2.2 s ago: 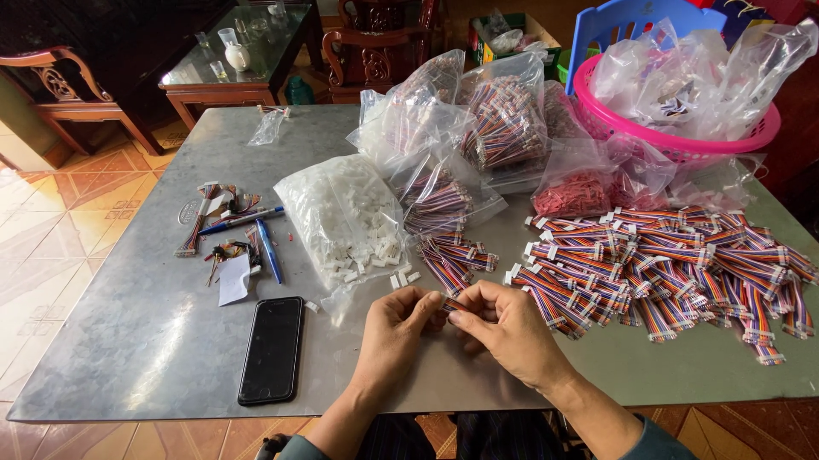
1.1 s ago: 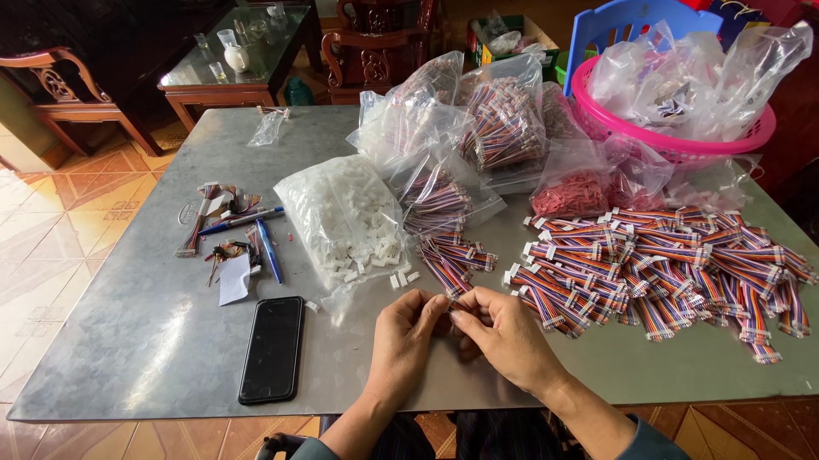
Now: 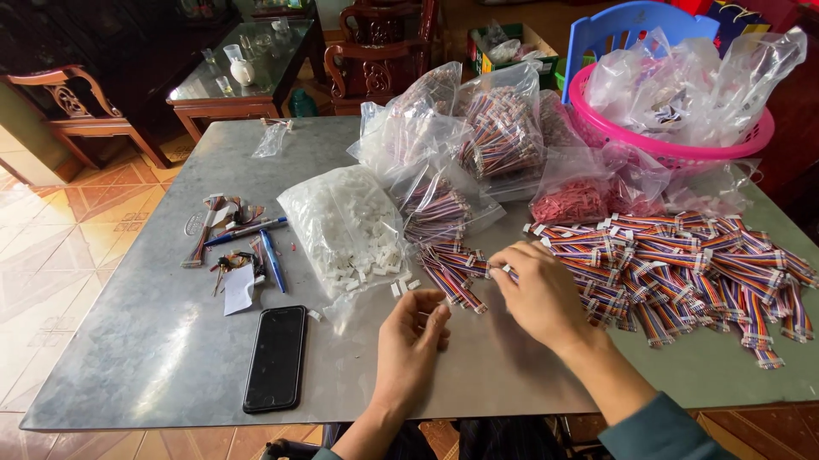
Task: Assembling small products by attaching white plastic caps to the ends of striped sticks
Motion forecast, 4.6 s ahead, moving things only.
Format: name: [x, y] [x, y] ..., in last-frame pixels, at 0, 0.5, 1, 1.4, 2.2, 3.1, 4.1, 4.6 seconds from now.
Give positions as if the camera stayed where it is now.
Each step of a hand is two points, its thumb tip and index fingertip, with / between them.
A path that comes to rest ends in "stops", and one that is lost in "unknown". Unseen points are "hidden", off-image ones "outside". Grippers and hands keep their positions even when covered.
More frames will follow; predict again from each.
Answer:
striped ribbon cable with white cap: [514, 275] [518, 283] [522, 293] stops
striped ribbon cable: hidden [473, 268] [460, 288] [465, 308] [467, 348] [483, 310] [466, 308] [461, 307]
white plastic cap: [395, 290] [395, 290] [395, 290] [395, 290] [395, 290] [386, 283] [447, 301] [444, 302]
left hand: [444, 308]/[446, 300] [447, 308]/[450, 313] [460, 320]/[462, 324] [464, 333]/[465, 340] [456, 316]/[450, 318] [397, 288]/[391, 277] [444, 304]/[447, 304] [437, 299]/[447, 290]
right hand: [493, 271]/[493, 268] [477, 271]/[477, 276] [456, 309]/[448, 306] [455, 311]/[457, 322] [450, 328]/[444, 338] [465, 299]/[464, 308] [462, 303]/[459, 313] [459, 309]/[455, 316]

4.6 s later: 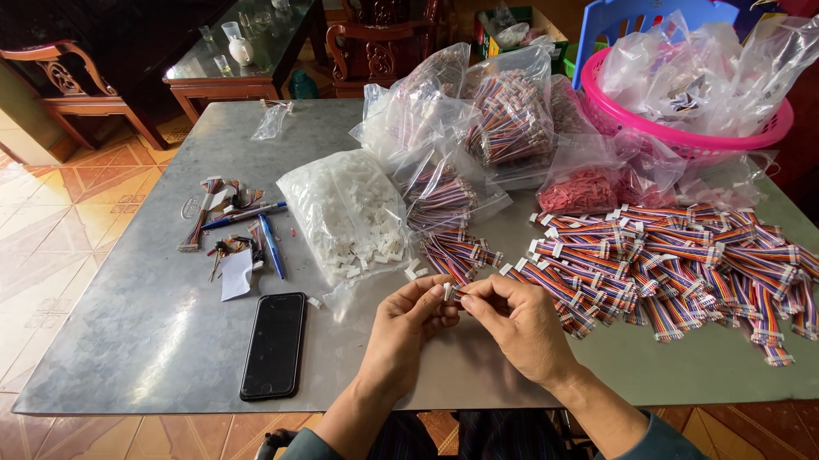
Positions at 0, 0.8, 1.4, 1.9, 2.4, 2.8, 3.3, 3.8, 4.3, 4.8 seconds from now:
striped ribbon cable: [466, 298] [469, 300] [471, 304] [471, 308] [479, 310] [476, 306] [470, 306] [468, 306] stops
left hand: [441, 289]/[450, 280] [446, 292]/[455, 284] [450, 300]/[460, 290] [451, 305]/[458, 297] [447, 303]/[457, 294] [445, 303]/[453, 292] [443, 303]/[454, 295] [444, 304]/[456, 296] [446, 293]/[448, 313] [447, 291]/[443, 318]
right hand: [464, 301]/[459, 307] [465, 300]/[467, 315] [468, 305]/[473, 327] [464, 306]/[467, 321] [461, 313]/[467, 323] [461, 308]/[460, 319] [458, 312]/[459, 324] [459, 311]/[458, 322] [456, 304]/[455, 317] [455, 305]/[453, 316]

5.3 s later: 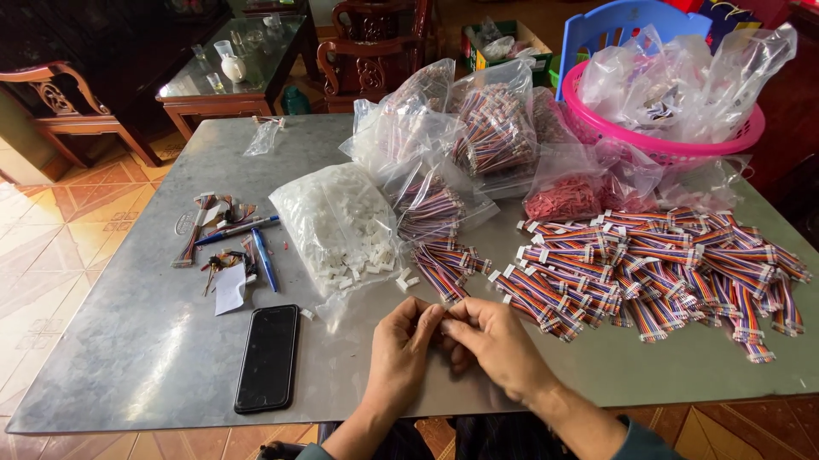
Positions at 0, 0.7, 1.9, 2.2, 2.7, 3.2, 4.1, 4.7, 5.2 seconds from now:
striped ribbon cable: [453, 319] hidden [513, 280] stops
striped ribbon cable: hidden [447, 278] [461, 314] [464, 328] [462, 343] [469, 345] [481, 312] [479, 310] [457, 306]
white plastic cap: [412, 281] [412, 281] [412, 281] [412, 281] [412, 281] [412, 281] [413, 290] [428, 296] [441, 302]
left hand: [439, 308]/[435, 330] [443, 306]/[443, 312] [465, 337]/[465, 348] [449, 323]/[454, 320] [453, 311]/[448, 317] [454, 314]/[449, 322] [405, 299]/[410, 292] [424, 296]/[424, 296] [434, 298]/[442, 293]
right hand: [441, 323]/[437, 330] [450, 279]/[453, 270] [454, 309]/[452, 312] [452, 314]/[456, 321] [450, 325]/[443, 333] [453, 327]/[467, 345] [462, 301]/[464, 314] [464, 302]/[464, 316] [457, 308]/[452, 311]

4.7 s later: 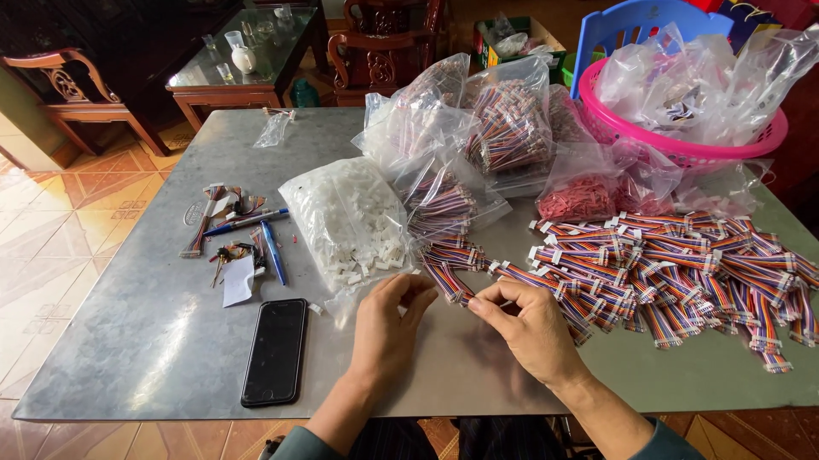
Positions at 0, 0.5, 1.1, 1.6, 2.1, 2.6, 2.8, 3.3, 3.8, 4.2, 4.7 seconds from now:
striped ribbon cable: [489, 309] [467, 305] [468, 306] [472, 310] [470, 314] [468, 313] [469, 312] [472, 313] [466, 308] [463, 311] [460, 314]
white plastic cap: [436, 294] [450, 300] [451, 301] [459, 307] [459, 310] [457, 312] [456, 311] [453, 311] [454, 302] hidden hidden
left hand: [433, 293]/[433, 294] [443, 296]/[451, 291] [446, 297]/[452, 293] [452, 303]/[460, 300] [455, 316]/[461, 299] [453, 311]/[458, 305] [452, 311]/[456, 304] [449, 313]/[455, 302] [448, 298]/[450, 319] [455, 306]/[457, 324] [449, 303]/[446, 326]
right hand: [473, 300]/[473, 315] [467, 307]/[462, 310] [466, 308]/[463, 314] [472, 311]/[474, 330] [474, 314]/[477, 333] [467, 310]/[466, 325] [465, 310]/[470, 327] [462, 316]/[469, 332] [457, 313]/[455, 319] [461, 311]/[460, 324] [455, 314]/[452, 328]

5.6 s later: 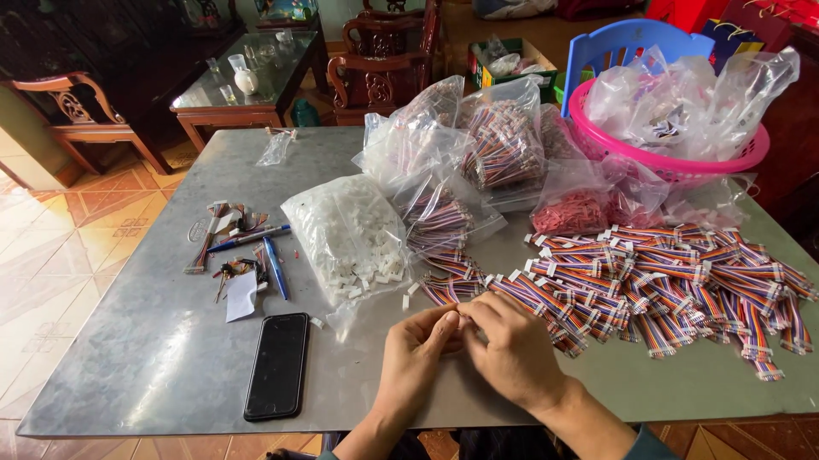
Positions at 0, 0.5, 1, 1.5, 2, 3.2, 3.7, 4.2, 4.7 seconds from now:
striped ribbon cable: [454, 310] [429, 300] [411, 279] [459, 296] [461, 311] [475, 337] [475, 353] [451, 331] [464, 327]
left hand: [455, 316]/[468, 310] [417, 328]/[426, 307] [392, 294]/[400, 273] [456, 321]/[440, 295] [461, 339]/[453, 292] [451, 326]/[460, 300] [465, 322]/[456, 325] [442, 316]/[441, 322] [456, 316]/[451, 310]
right hand: [468, 317]/[458, 311] [459, 317]/[450, 309] [453, 329]/[452, 297] [452, 323]/[446, 322] [449, 329]/[453, 331] [460, 317]/[460, 322] [455, 328]/[462, 346] [448, 327]/[441, 334] [456, 323]/[460, 337]

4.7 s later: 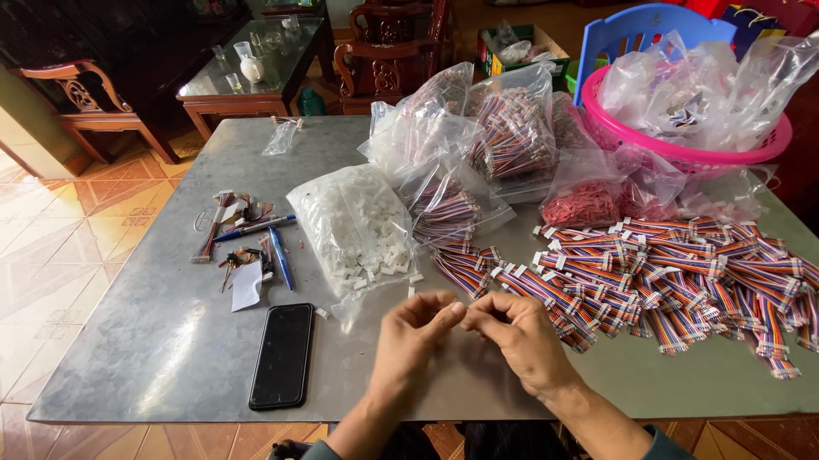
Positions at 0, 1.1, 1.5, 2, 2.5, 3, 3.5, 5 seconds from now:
white plastic cap: [411, 291] [450, 304] [454, 304] [455, 304] [458, 306] [467, 314] [462, 315] [460, 309]
left hand: [462, 309]/[456, 302] [453, 305]/[449, 305] [449, 302]/[459, 292] [450, 301]/[459, 292] [451, 303]/[463, 295] [457, 315]/[466, 300] [456, 316]/[466, 306] [453, 302]/[461, 318]

